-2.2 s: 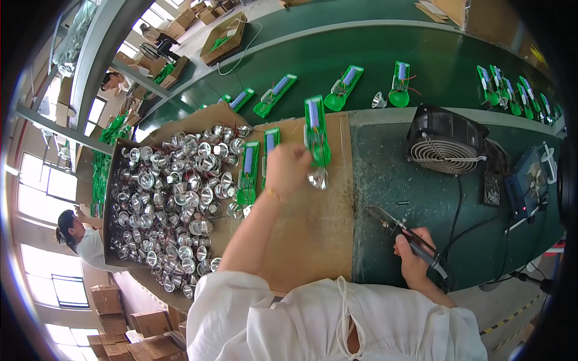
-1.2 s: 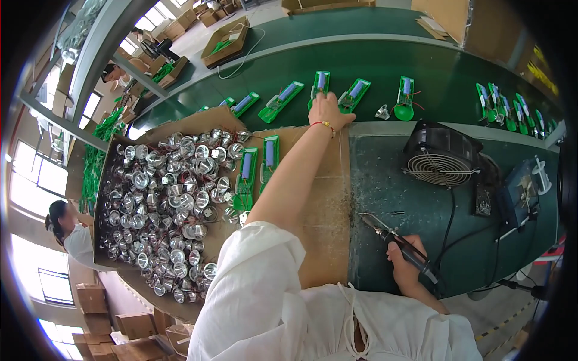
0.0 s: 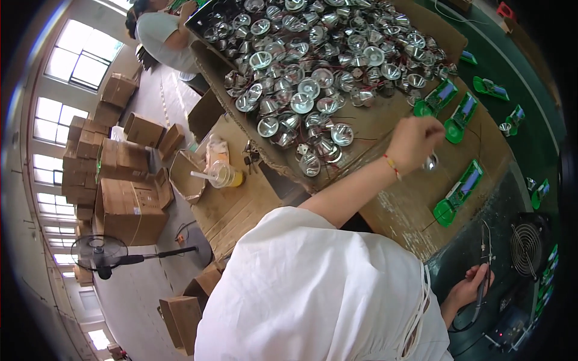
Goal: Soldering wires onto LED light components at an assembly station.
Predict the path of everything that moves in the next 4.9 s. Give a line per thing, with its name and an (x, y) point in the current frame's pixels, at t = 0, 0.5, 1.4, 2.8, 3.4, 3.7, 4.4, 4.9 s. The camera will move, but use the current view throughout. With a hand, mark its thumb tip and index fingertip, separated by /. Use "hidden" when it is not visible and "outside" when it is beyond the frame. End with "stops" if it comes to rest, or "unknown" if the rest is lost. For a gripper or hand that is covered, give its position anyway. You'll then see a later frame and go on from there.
soldering iron: (485, 271) (476, 266) (457, 264) (457, 258) (463, 269) (463, 272) (464, 272) (459, 272)
green lamp housing with battery: (459, 191) (459, 191) (459, 191) (459, 191) (459, 191) (458, 183) (464, 179) (533, 181)
silver LED reflector cup: (430, 162) hidden hidden (422, 216) (428, 218) (424, 205) hidden hidden
left hand: (441, 133)/(439, 133) (442, 201)/(437, 197) (437, 203)/(432, 201) (438, 202)/(430, 201) (439, 199)/(432, 197) (431, 183)/(428, 182) (441, 191)/(428, 179) (521, 187)/(511, 169)
right hand: (485, 264)/(483, 263) (474, 255)/(475, 254) (455, 250)/(457, 253) (455, 245)/(457, 246) (461, 257)/(463, 258) (462, 260)/(465, 261) (464, 260)/(465, 261) (457, 259)/(459, 262)

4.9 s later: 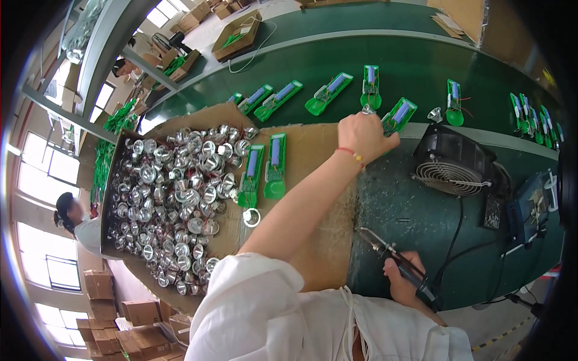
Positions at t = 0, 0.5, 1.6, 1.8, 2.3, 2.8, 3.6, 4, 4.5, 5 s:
soldering iron: (402, 265) (398, 268) (403, 258) (407, 259) (407, 262) (380, 278) (388, 277) (388, 279) (379, 275) (375, 271)
green lamp housing with battery: (396, 117) (416, 108) stops
silver LED reflector cup: (251, 218) hidden (245, 218) (266, 255) hidden hidden hidden hidden hidden (300, 274)
left hand: (393, 136)/(369, 137) (372, 82)/(353, 68) (254, 215)/(243, 214) (270, 251)/(262, 243) (288, 242)/(285, 241) (316, 251)/(314, 249) (318, 250)/(315, 251) (313, 255)/(312, 251) (313, 249)/(310, 250) (314, 247)/(310, 251)
right hand: (386, 260)/(394, 258) (383, 267)/(394, 263) (394, 252)/(399, 249) (395, 253)/(400, 249) (394, 255)/(400, 252) (362, 271)/(371, 267) (373, 271)/(380, 267) (375, 272)/(382, 269) (364, 269)/(371, 265) (358, 263)/(365, 262)

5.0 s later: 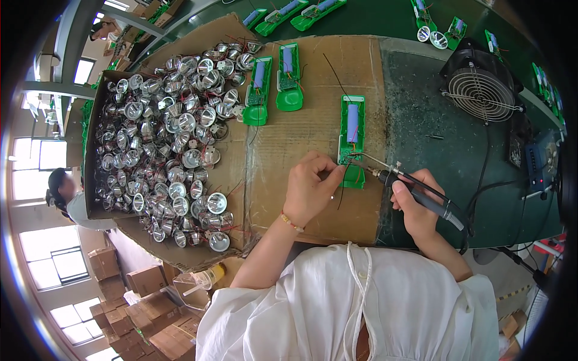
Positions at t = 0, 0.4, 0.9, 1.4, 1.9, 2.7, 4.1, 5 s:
soldering iron: (415, 192) (428, 194) (448, 190) (438, 185) (445, 181) (448, 173) (415, 211) (420, 211)
green lamp housing with battery: (351, 142) (351, 142) (379, 83) (420, 16) stops
green lamp housing with battery: (318, 13) (318, 13) (318, 13) (335, 13) (355, 87) (358, 148) stops
silver LED reflector cup: (332, 196) (335, 195) (377, 134) (410, 33) stops
left hand: (341, 167)/(336, 171) (341, 166)/(335, 170) (354, 115)/(349, 117) (351, 6)/outside (361, 102)/(359, 71) (254, 149)/(255, 138) (336, 176)/(334, 174) (342, 171)/(336, 173)
right hand: (397, 182)/(403, 182) (414, 187)/(419, 182) (437, 179)/(442, 177) (427, 180)/(434, 180) (434, 174)/(439, 173) (442, 166)/(444, 165) (400, 206)/(409, 200) (401, 204)/(409, 199)

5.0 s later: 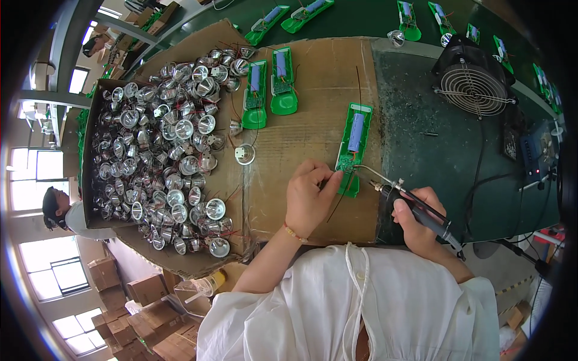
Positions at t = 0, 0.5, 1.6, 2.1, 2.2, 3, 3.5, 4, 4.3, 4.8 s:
soldering iron: (416, 208) (414, 209) (411, 202) (413, 205) (410, 206) (416, 206) (427, 195) (435, 183) (436, 188) (446, 177)
green lamp housing with battery: (352, 150) (352, 150) (352, 150) (352, 150) (352, 150) (352, 150) (352, 150) (384, 21) (403, 14) (403, 14)
green lamp housing with battery: (307, 14) (307, 14) (307, 14) (307, 14) (307, 14) (307, 14) (307, 14) (307, 14) (341, 8) (347, 143)
silver LED reflector cup: hidden hidden hidden hidden hidden hidden hidden (371, 42) (382, 29) (382, 29)
left hand: (337, 174)/(331, 176) (337, 174)/(332, 178) (337, 173)/(329, 177) (337, 173)/(328, 178) (338, 174)/(329, 179) (337, 176)/(327, 181) (337, 177)/(330, 177) (366, 34)/(353, 31) (337, 29)/(326, 7) (311, 153)/(280, 125)
right hand: (396, 203)/(405, 198) (395, 201)/(403, 199) (391, 193)/(397, 193) (394, 199)/(401, 193) (391, 199)/(397, 195) (397, 198)/(404, 195) (411, 188)/(418, 184) (421, 174)/(427, 174) (418, 179)/(425, 177) (435, 166)/(437, 165)

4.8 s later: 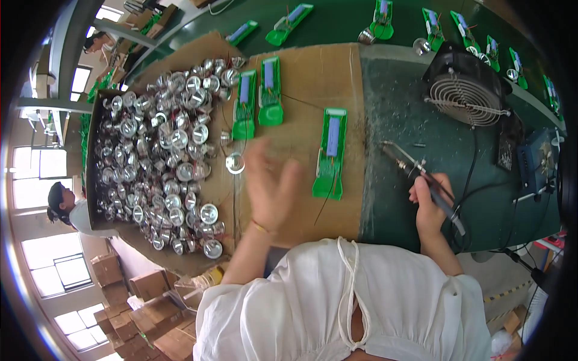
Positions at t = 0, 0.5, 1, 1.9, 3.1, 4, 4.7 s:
soldering iron: (430, 188) (429, 188) (424, 195) (394, 211) (401, 211) (405, 207) (393, 211)
silver LED reflector cup: (235, 163) (271, 193) (295, 216) hidden hidden hidden hidden
left hand: (295, 165)/(266, 139) (260, 183)/(246, 183) (305, 201)/(296, 193) (322, 181)/(318, 183) (322, 180)/(317, 184) (322, 180)/(318, 183) (324, 185)/(319, 185)
right hand: (418, 177)/(421, 176) (417, 176)/(420, 176) (412, 185)/(416, 184) (376, 205)/(385, 200) (382, 205)/(390, 200) (391, 205)/(400, 197) (374, 205)/(384, 201)

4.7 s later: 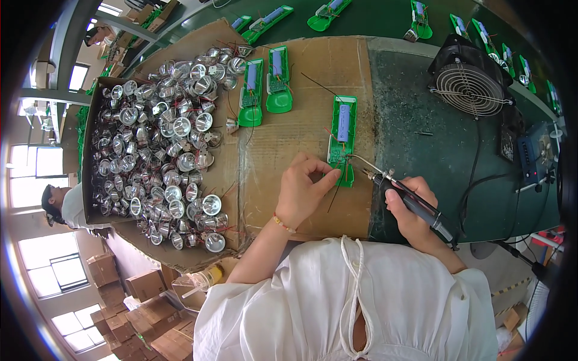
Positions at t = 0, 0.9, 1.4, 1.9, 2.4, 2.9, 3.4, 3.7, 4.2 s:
soldering iron: (407, 198) (404, 194) (432, 190) (424, 178) (425, 170) (433, 170) stops
green lamp housing with battery: (329, 12) (329, 12) (329, 12) (352, 0) (331, 103) (334, 151) stops
silver LED reflector cup: hidden hidden (323, 197) (388, 29) stops
silver LED reflector cup: (232, 126) (232, 126) (232, 126) (232, 126) (232, 126) (246, 138) (271, 139) (271, 139) (268, 128)
left hand: (335, 172)/(330, 172) (331, 160)/(323, 168) (325, 168)/(319, 172) (362, 12)/(351, 2) (338, 132)/(325, 106) (264, 157)/(246, 141) (290, 167)/(281, 157) (277, 160)/(258, 150) (260, 111)/(258, 118)
right hand: (388, 191)/(398, 188) (387, 184)/(393, 182) (416, 180)/(421, 179) (410, 170)/(417, 170) (412, 162)/(417, 165) (420, 160)/(424, 163) (424, 162)/(429, 162) stops

